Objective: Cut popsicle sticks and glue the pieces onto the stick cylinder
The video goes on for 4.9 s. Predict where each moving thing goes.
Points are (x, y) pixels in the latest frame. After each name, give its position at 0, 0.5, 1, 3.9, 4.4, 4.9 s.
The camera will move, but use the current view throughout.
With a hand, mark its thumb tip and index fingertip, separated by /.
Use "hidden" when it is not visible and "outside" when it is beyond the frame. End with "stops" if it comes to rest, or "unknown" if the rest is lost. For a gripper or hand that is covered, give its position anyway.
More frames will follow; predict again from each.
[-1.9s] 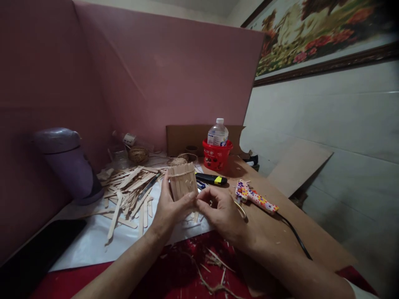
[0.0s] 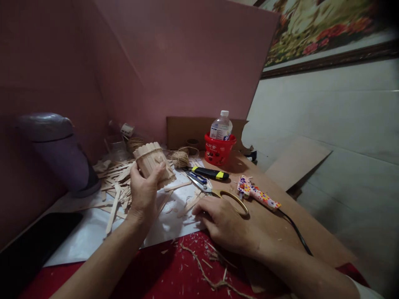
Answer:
right hand: (203, 216)/(194, 218) (220, 178)/(214, 180) (217, 181)/(212, 183) (214, 203)/(211, 197) (201, 201)/(201, 202) (200, 179)/(200, 182)

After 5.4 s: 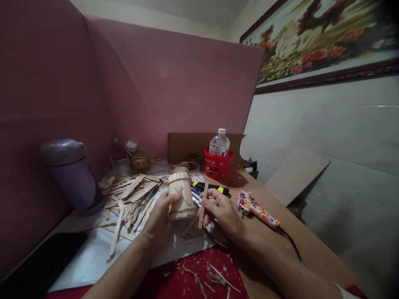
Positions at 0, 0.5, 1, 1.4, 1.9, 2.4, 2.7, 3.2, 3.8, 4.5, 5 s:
popsicle-stick cylinder: (181, 194) (181, 194) (183, 200) (184, 204) (182, 193) stops
wooden popsicle stick: (203, 205) (202, 213) (205, 217) (206, 221) (205, 214) (199, 209) (200, 209) (198, 208) (200, 212) (199, 214) (203, 204)
right hand: (201, 196)/(201, 200) (196, 201)/(198, 210) (199, 200)/(198, 210) (199, 204)/(198, 213) (201, 202)/(200, 212) (200, 213)/(200, 223) (201, 214)/(200, 225) (202, 213)/(202, 223) (205, 217)/(203, 226) (204, 220)/(200, 227) (207, 209)/(205, 219)

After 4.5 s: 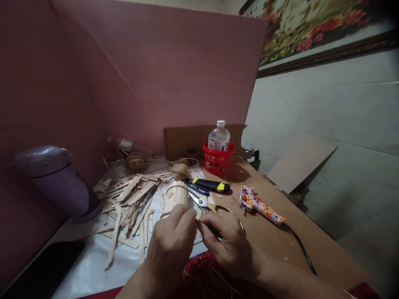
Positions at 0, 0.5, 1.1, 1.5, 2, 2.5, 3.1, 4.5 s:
gold-handled scissors: (209, 208) (209, 208) (209, 208) (209, 208) (208, 212) (222, 229) (194, 249) (199, 244)
wooden popsicle stick: (198, 221) (201, 209) (200, 226) (196, 209) (181, 217) (183, 227) (178, 234) (186, 219)
left hand: (191, 216)/(198, 219) (196, 212)/(200, 214) (174, 200)/(176, 210) (196, 204)/(197, 218) (183, 195)/(181, 200) (185, 199)/(186, 213) (183, 200)/(183, 215) (187, 203)/(185, 221)
right hand: (203, 227)/(199, 235) (206, 214)/(204, 225) (202, 222)/(203, 236) (200, 214)/(198, 227) (218, 220)/(211, 210) (223, 235)/(218, 235) (205, 267)/(197, 250) (198, 264)/(186, 237)

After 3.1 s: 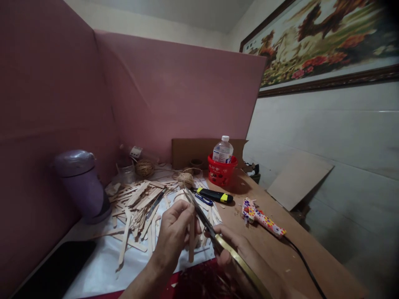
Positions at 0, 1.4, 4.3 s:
gold-handled scissors: (216, 236) (217, 237) (220, 209)
wooden popsicle stick: (191, 234) (198, 221) (194, 147)
left hand: (196, 204)/(195, 218) (199, 207)/(197, 224) (193, 146)/(190, 150)
right hand: (221, 255)/(209, 249) (214, 256)/(197, 238) (228, 208)/(208, 217)

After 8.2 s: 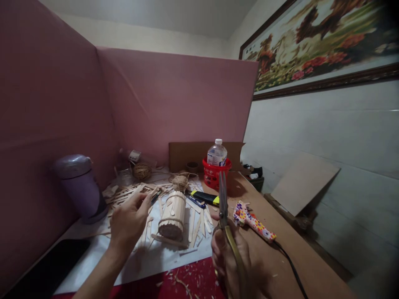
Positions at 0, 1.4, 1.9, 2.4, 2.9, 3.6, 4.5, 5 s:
gold-handled scissors: (224, 221) (235, 216) (220, 212) (203, 207) (199, 223) (187, 226) (185, 232) (185, 233)
small cut piece of popsicle stick: hidden hidden (204, 212) (186, 215) (186, 236) (174, 219) (170, 207) (170, 208)
left hand: (152, 197)/(152, 203) (212, 198)/(207, 193) (207, 215)/(203, 221) (180, 221)/(186, 222) (187, 240)/(192, 243) (171, 216)/(171, 220) (172, 204)/(168, 211) (174, 205)/(170, 213)
right hand: (216, 228)/(212, 218) (227, 213)/(220, 213) unknown

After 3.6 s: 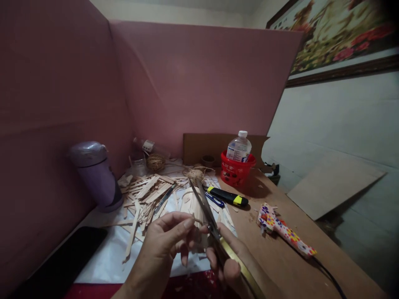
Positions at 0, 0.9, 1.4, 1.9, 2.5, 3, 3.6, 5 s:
gold-handled scissors: (216, 234) (215, 242) (214, 242) (214, 242) (216, 246) (216, 248) (216, 250) (219, 255)
small cut piece of popsicle stick: (198, 221) (193, 207) (193, 209) (195, 211) (197, 211) (196, 214) (197, 219) (195, 223)
left hand: (195, 218)/(192, 221) (197, 205)/(191, 212) (198, 206)/(192, 214) (199, 205)/(195, 219) (202, 206)/(199, 220) (201, 210)/(197, 224) (204, 216)/(199, 230) (201, 221)/(193, 233)
right hand: (229, 259)/(201, 236) (230, 279)/(196, 249) (228, 277)/(195, 248) (224, 276)/(195, 247) (213, 275)/(194, 242) (228, 289)/(196, 244) (215, 295)/(193, 245) outside/(194, 252)

